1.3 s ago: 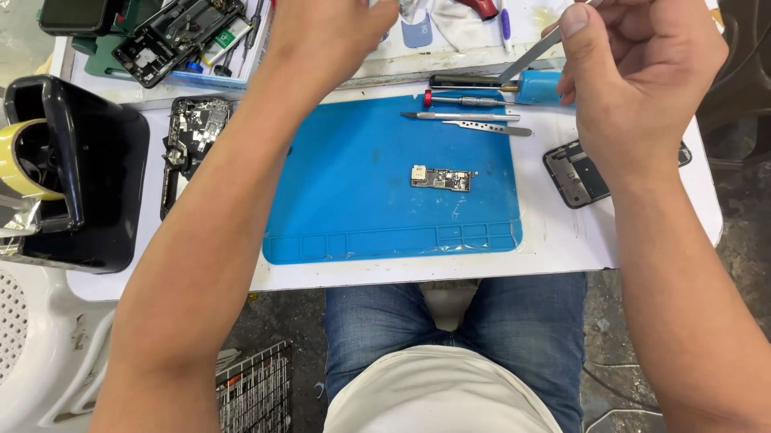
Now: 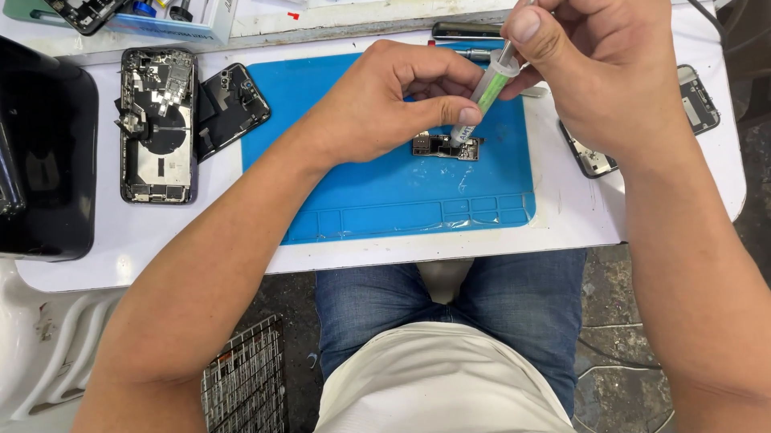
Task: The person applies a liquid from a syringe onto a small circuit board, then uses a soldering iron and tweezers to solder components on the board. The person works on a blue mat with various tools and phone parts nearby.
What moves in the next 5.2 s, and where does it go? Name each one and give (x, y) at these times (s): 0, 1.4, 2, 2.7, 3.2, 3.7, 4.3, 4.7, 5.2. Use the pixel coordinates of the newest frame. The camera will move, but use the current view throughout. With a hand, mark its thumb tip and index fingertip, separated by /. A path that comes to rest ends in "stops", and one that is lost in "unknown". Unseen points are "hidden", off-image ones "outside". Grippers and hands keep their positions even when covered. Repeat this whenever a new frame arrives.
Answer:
metal tweezers: (512, 46) (500, 55) (501, 53) (518, 41) (516, 50) (514, 52) (513, 51) (524, 36) (564, 16)
left hand: (480, 117)/(494, 92) (481, 119)/(494, 98) (481, 118)/(495, 97) (493, 116)/(510, 88) (496, 119)/(512, 93) (496, 118)/(510, 95) (495, 118)/(509, 97) (495, 110)/(511, 84) (494, 109)/(508, 79)
right hand: (519, 23)/(516, 35) (507, 32)/(512, 38) (507, 33)/(513, 44) (528, 11)/(530, 14) (519, 16)/(532, 20) (518, 22)/(523, 21) (518, 24)/(520, 22) (535, 0)/(535, 9) outside

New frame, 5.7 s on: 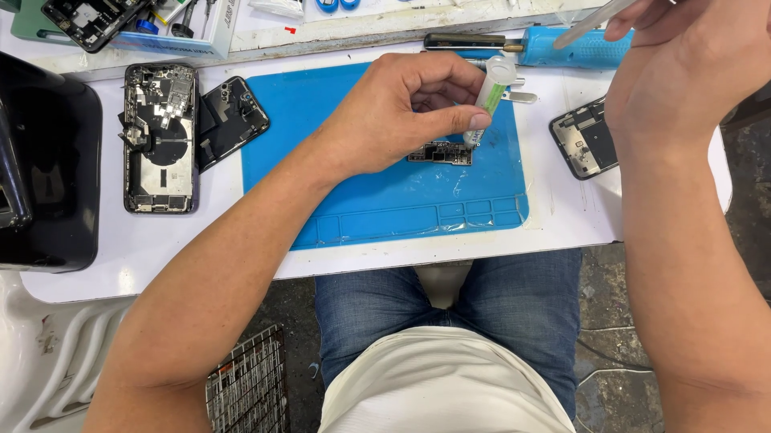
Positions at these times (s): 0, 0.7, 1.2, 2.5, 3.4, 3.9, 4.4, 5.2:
clear syringe with green label: (489, 100) (494, 104) (489, 101) hidden outside outside (385, 1) (385, 1)
metal tweezers: (595, 20) (558, 39) (499, 60) hidden outside outside outside (419, 87)
left hand: (486, 121)/(496, 97) (490, 129)/(499, 102) (488, 123)/(498, 96) outside outside outside outside (417, 82)/(438, 79)
right hand: outside outside (502, 17)/(502, 46) outside outside outside outside (767, 86)/(747, 73)

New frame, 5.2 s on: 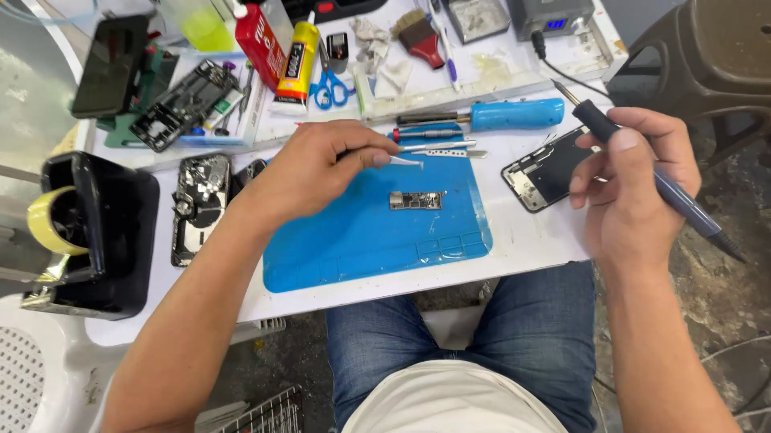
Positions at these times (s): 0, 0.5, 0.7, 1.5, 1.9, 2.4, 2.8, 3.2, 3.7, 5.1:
metal tweezers: (383, 156) (368, 184) (369, 186) (369, 192) stops
soldering iron with dark blue-grey handle: (644, 168) (541, 201) (530, 202) (528, 200) (524, 195) stops
left hand: (381, 153)/(398, 150) (369, 191)/(379, 184) (370, 192)/(377, 187) (372, 197)/(375, 195) stops
right hand: (616, 135)/(611, 126) (463, 184)/(480, 188) (457, 181)/(473, 192) (456, 183)/(472, 199) (454, 179)/(473, 199) (455, 180)/(471, 201) stops

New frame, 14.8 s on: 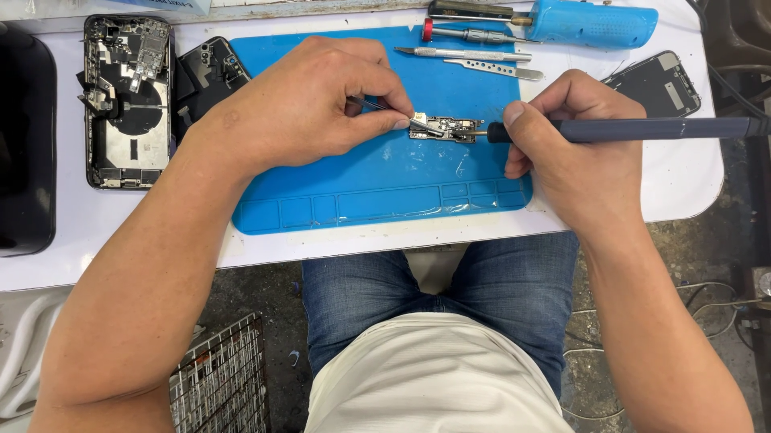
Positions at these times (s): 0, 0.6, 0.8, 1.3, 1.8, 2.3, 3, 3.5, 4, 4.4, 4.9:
soldering iron with dark blue-grey handle: (612, 130) (609, 130) (626, 135) (631, 147) (627, 144) (627, 137) (618, 138) (617, 137) (628, 141) stops
right hand: (509, 101)/(526, 132) (507, 102)/(526, 135) (530, 97)/(543, 127) (540, 111)/(550, 143) (530, 111)/(544, 144) (532, 106)/(547, 137) (525, 109)/(537, 142) (524, 110)/(536, 143) (538, 104)/(549, 136) stops

